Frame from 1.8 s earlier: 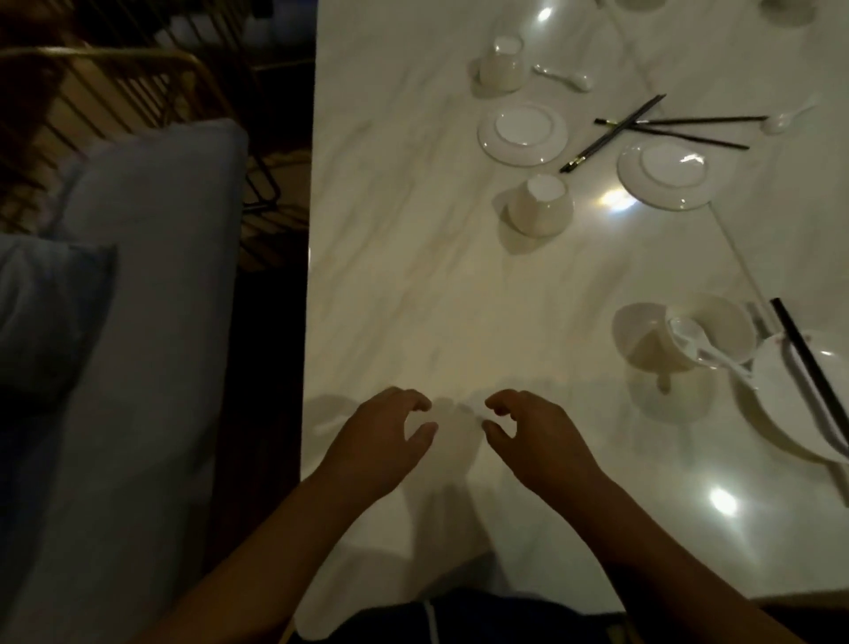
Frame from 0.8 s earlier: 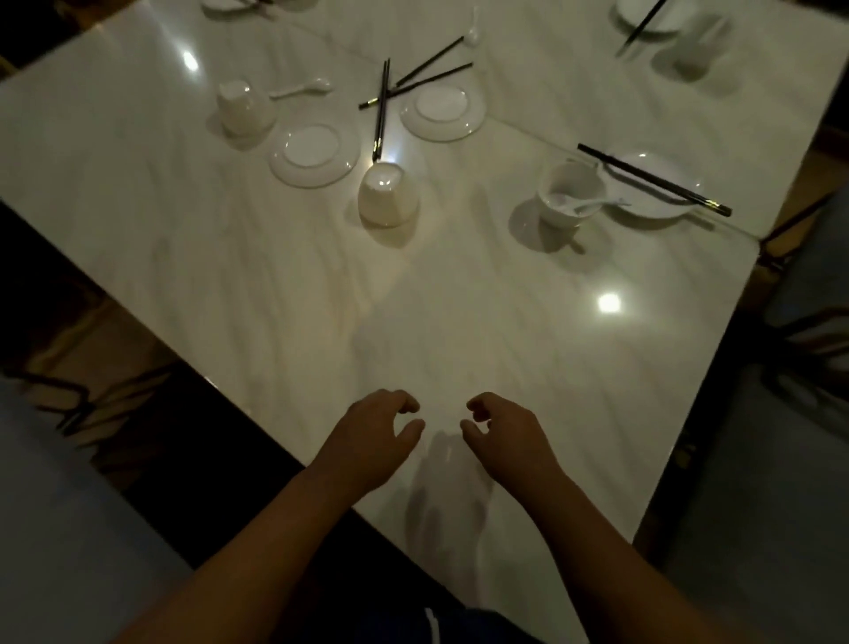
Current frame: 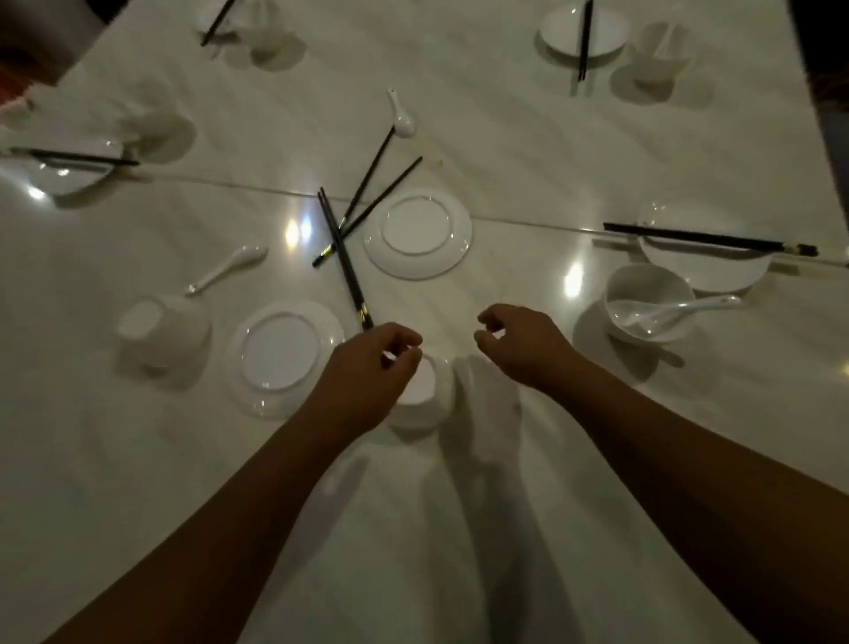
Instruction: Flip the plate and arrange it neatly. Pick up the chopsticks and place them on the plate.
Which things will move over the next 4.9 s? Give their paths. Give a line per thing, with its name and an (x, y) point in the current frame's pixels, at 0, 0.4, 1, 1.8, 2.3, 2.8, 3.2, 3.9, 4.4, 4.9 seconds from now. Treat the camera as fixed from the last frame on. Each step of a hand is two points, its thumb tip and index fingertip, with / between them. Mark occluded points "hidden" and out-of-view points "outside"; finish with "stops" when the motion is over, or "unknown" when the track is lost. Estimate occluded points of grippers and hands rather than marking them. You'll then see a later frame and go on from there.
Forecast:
white plate with red lettering: (418, 232) (418, 232) (435, 220) (573, 416) outside (530, 608) (524, 573) (526, 554) stops
left hand: (417, 347)/(422, 341) (407, 226)/(383, 208) (405, 198)/(395, 205) (519, 479)/(537, 466) outside (464, 626)/(470, 590) (455, 606)/(462, 570) (460, 591)/(462, 572) (437, 551)/(432, 531) (350, 363)/(354, 352)
right hand: (475, 329)/(480, 313) (419, 236)/(445, 199) (454, 223)/(471, 196) (654, 451)/(640, 437) outside outside outside/(602, 630) (620, 615)/(618, 570) (617, 573)/(627, 536) (481, 399)/(484, 378)

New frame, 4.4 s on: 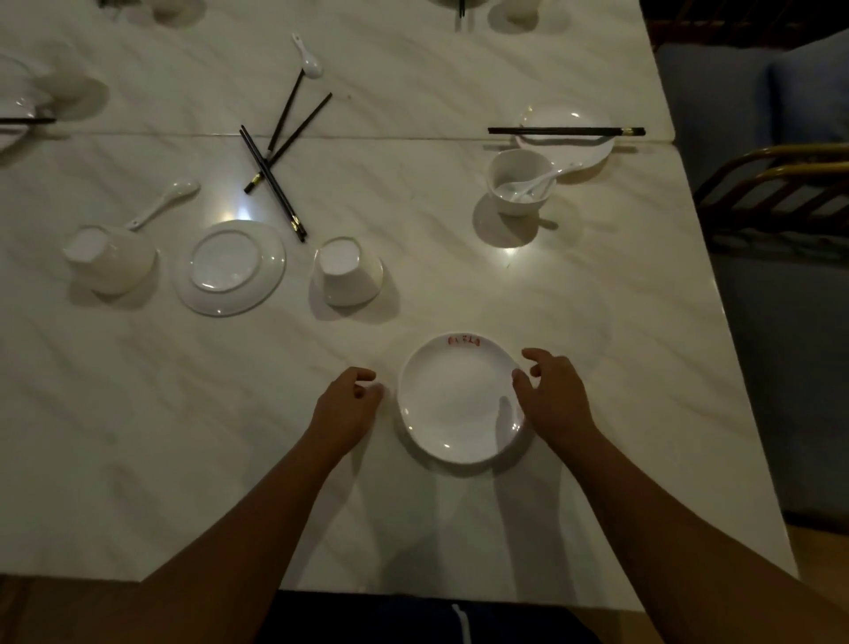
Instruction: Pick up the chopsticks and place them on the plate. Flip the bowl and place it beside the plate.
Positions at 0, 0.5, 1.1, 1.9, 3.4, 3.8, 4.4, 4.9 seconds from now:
black chopstick with gold band: (272, 185) (272, 185) (272, 185) (231, 164) (458, 407) (462, 401) (467, 406) (467, 406)
black chopstick with gold band: (276, 183) (276, 183) (276, 183) (280, 182) (473, 406) (467, 400) (473, 406) (473, 406)
left hand: (381, 382)/(377, 374) (289, 251)/(291, 246) (272, 185)/(267, 198) (234, 175)/(236, 186) (456, 411)/(456, 419) (464, 409)/(459, 406) (362, 281)/(344, 241) (370, 278)/(353, 228)
right hand: (516, 369)/(524, 349) (404, 272)/(407, 261) (375, 211)/(378, 207) (283, 192)/(297, 193) (468, 426)/(477, 431) (469, 417)/(469, 417) (396, 304)/(400, 294) (381, 273)/(387, 265)

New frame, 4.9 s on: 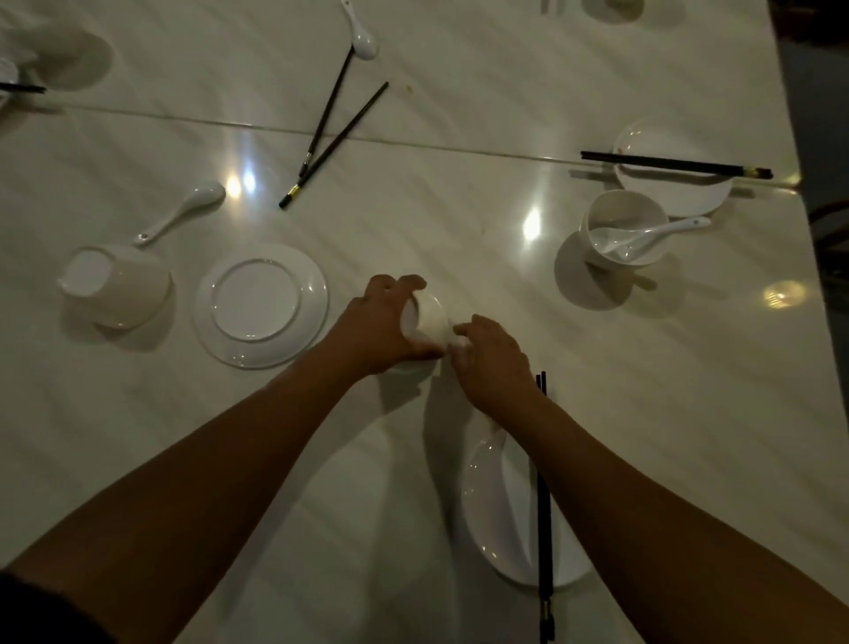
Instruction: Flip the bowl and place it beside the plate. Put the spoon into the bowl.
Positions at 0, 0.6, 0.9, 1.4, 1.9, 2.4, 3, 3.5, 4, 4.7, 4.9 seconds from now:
small white bowl: (419, 325) (423, 399) (429, 412) stops
white ceramic spoon: (361, 32) (361, 32) (361, 32) (361, 32) (361, 32) (361, 32) (349, 14) outside (409, 142) (450, 473) (435, 473)
left hand: (443, 350)/(421, 278) (371, 355)/(378, 374) (377, 376)/(391, 398) (378, 376)/(393, 401) (349, 302)/(353, 320) (325, 164)/(318, 142) (300, 94)/(305, 87) (298, 101)/(306, 101) (342, 191)/(351, 189) (355, 512)/(359, 484) (355, 544)/(355, 508)
right hand: (452, 340)/(455, 323) (463, 375)/(446, 377) (471, 396)/(458, 392) (465, 408)/(469, 402) (430, 301)/(437, 289) (377, 140)/(385, 130) (347, 18)/(363, 26) (373, 10)/(383, 4) (401, 146)/(399, 140) (445, 511)/(441, 489) (435, 505)/(443, 499)

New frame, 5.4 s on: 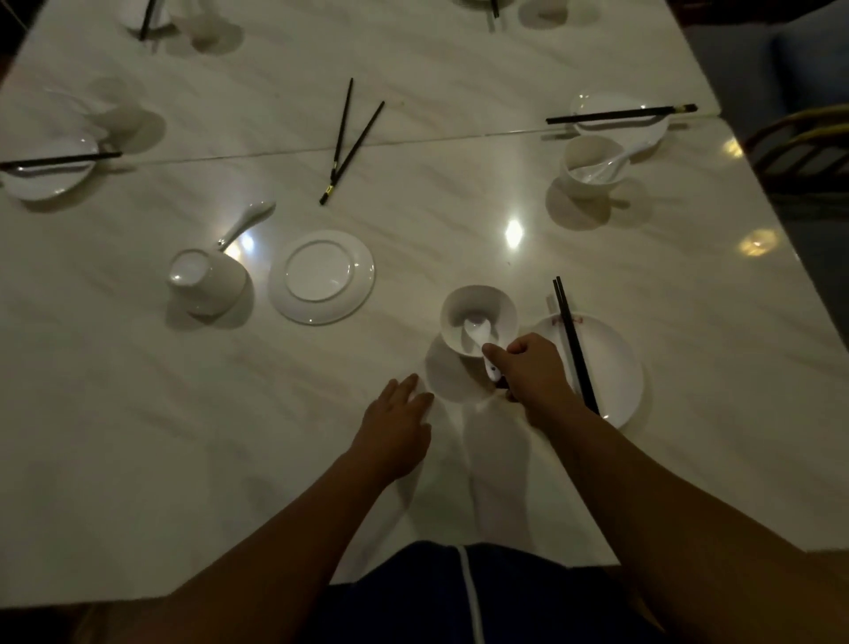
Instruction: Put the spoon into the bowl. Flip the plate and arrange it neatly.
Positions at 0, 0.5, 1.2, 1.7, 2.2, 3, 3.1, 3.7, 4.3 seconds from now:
white plate with red lettering: (322, 276) (322, 276) (322, 276) (309, 280) (282, 325) (277, 329) (263, 325) (121, 385) outside
left hand: (430, 420)/(428, 386) (415, 424)/(413, 401) (250, 364)/(257, 348) (271, 291)/(266, 269) (237, 322)/(238, 324) (235, 319)/(246, 318) (224, 308)/(230, 311) (75, 443)/(75, 425) outside
right hand: (485, 342)/(503, 354) (476, 380)/(482, 369) (325, 323)/(338, 299) (321, 279)/(358, 255) (306, 316)/(335, 305) (285, 330)/(332, 315) (280, 317)/(318, 322) (193, 360)/(202, 365) (65, 424)/(70, 421)

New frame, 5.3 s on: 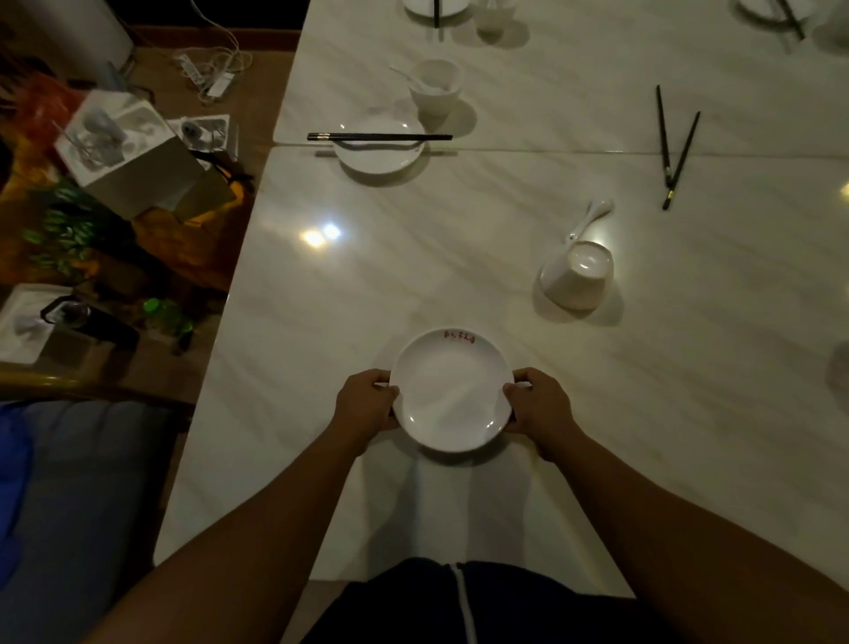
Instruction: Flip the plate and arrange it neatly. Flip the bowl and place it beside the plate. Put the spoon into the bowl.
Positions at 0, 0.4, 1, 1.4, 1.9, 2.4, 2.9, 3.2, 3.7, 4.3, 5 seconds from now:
white plate with red lettering: (451, 389) (462, 386) (491, 385) stops
small white bowl: (577, 275) (577, 275) (573, 273) (567, 280) (566, 272) (516, 300) (491, 323) (445, 325) (391, 320) stops
left hand: (396, 392)/(399, 380) (407, 387)/(408, 382) (494, 275)/(486, 263) (498, 296)/(487, 268) (464, 305)/(457, 288) (404, 370)/(409, 369) (431, 370)/(433, 366) (404, 291)/(416, 288) (353, 298)/(364, 304) (362, 308)/(374, 314) (498, 265)/(494, 253)
right hand: (507, 384)/(502, 383) (513, 381)/(513, 379) (570, 276)/(595, 226) (568, 293)/(574, 234) (560, 267)/(588, 230) (544, 266)/(520, 295) (525, 280)/(486, 325) (463, 275)/(438, 330) (471, 295)/(475, 289) (481, 317)/(491, 300) (584, 236)/(595, 249)

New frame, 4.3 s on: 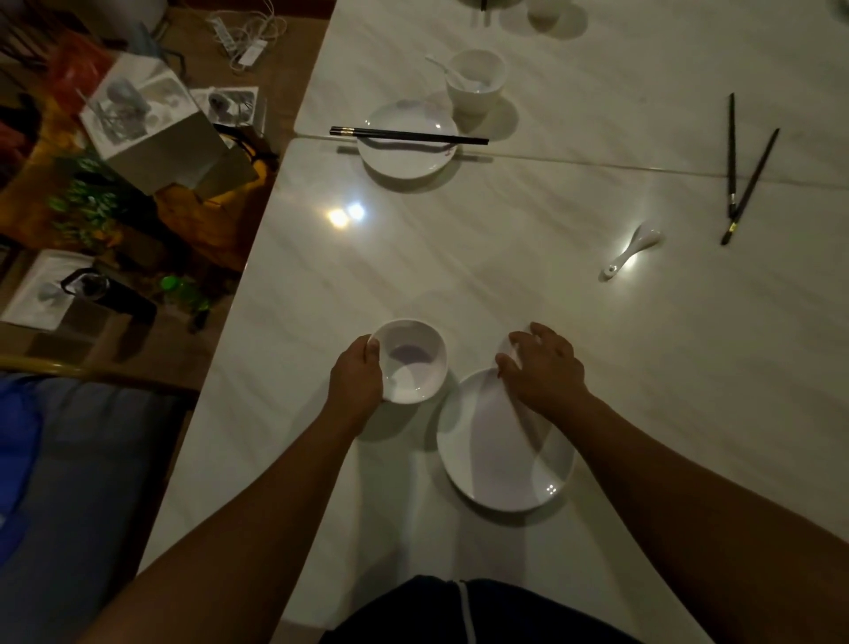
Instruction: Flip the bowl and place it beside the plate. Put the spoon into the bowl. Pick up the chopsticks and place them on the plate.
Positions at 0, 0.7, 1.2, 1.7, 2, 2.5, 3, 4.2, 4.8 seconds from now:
white ceramic spoon: (633, 250) (633, 250) (623, 253) (615, 351) (515, 378) (408, 399) (403, 391) hidden hidden
black chopstick with gold band: (732, 155) (732, 155) (732, 155) (732, 155) (732, 155) (732, 155) (732, 155) (737, 156) (710, 228)
black chopstick with gold band: (751, 186) (751, 186) (751, 186) (751, 186) (751, 186) (751, 186) (751, 186) (771, 194) (790, 260)
left hand: (370, 337)/(382, 340) (525, 296)/(521, 279) (524, 297)/(522, 280) (491, 377)/(496, 359) (412, 438)/(418, 422) (380, 504)/(373, 445) (358, 436)/(349, 410) (738, 183)/(735, 175) (715, 250)/(703, 236)
right hand: (500, 355)/(513, 334) (626, 271)/(636, 284) (616, 278)/(633, 276) (601, 377)/(590, 385) (501, 440)/(497, 424) (403, 429)/(398, 435) (422, 411)/(419, 424) (762, 197)/(761, 199) (787, 268)/(780, 268)

